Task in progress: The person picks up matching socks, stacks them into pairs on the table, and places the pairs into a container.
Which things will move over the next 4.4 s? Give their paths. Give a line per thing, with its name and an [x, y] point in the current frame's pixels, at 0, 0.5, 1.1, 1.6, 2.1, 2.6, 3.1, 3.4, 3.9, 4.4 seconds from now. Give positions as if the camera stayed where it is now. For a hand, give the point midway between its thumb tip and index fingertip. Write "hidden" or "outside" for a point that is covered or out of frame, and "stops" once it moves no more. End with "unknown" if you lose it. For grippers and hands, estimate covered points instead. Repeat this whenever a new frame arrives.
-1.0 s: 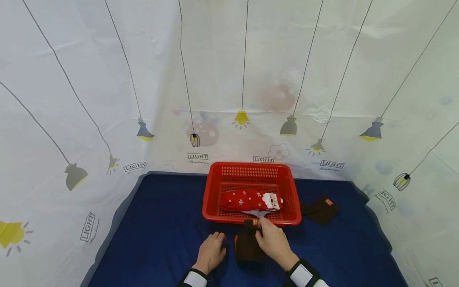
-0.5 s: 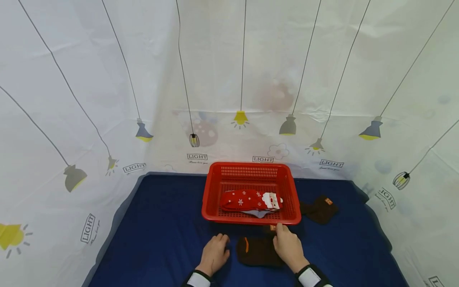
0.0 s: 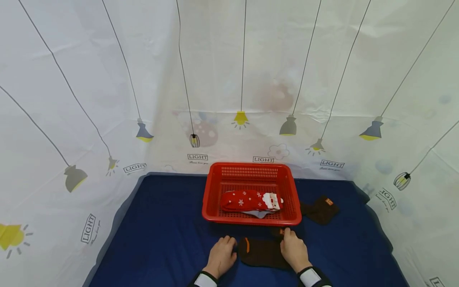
brown sock with orange marks: [263, 252] [265, 253] [264, 253] [264, 253] [263, 254] [261, 255] [255, 258] stops
left hand: [236, 246] [239, 245] [244, 247] [246, 249] [246, 251] [239, 251] [230, 250] [227, 250] stops
right hand: [283, 235] [282, 231] [277, 237] [277, 239] [277, 240] [281, 239] [276, 246] [275, 247] [275, 248] [295, 230]

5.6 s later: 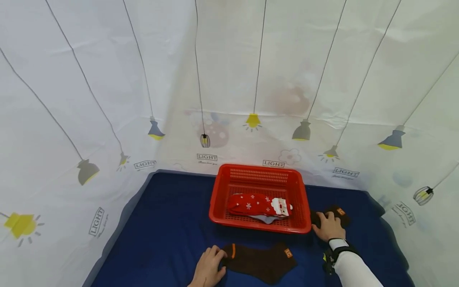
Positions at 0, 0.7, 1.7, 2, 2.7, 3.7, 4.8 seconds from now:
brown sock with orange marks: [331, 216] [331, 218] [326, 227] [318, 235] [303, 245] [271, 250] [269, 255]
left hand: [227, 258] [230, 258] [232, 258] [232, 257] [233, 256] [232, 257] [249, 250]
right hand: [312, 215] [312, 220] [315, 232] [311, 239] [302, 250] [266, 252] [279, 243]

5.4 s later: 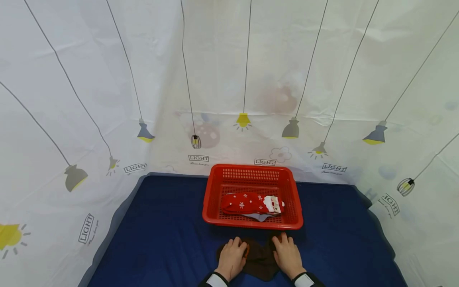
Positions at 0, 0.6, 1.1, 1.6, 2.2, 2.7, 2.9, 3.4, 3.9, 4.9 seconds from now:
brown sock with orange marks: [261, 252] [260, 252] [255, 255] stops
left hand: [245, 248] [243, 247] [232, 249] [227, 255] [229, 260] [228, 256] [228, 252] [227, 251] [228, 250] [224, 246]
right hand: [273, 242] [276, 243] [277, 247] [276, 250] [273, 247] [274, 248] [275, 247] [279, 251] [279, 249] [278, 245]

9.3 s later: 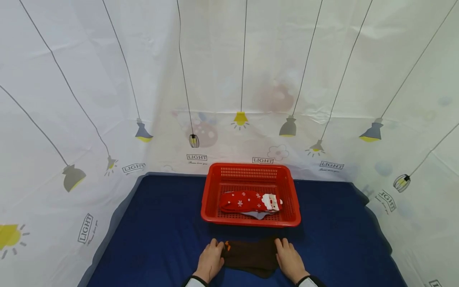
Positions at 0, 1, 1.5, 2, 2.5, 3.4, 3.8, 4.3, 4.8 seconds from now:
brown sock with orange marks: [255, 269] [254, 260] [254, 251] [253, 237] [254, 223] [253, 206] stops
brown sock with orange marks: [251, 254] [252, 249] [252, 242] [252, 229] [252, 216] [252, 199] stops
left hand: [223, 249] [222, 244] [221, 238] [221, 223] [223, 208] [226, 192] [228, 189] stops
right hand: [275, 244] [278, 243] [279, 235] [280, 222] [279, 208] [275, 191] [273, 189] stops

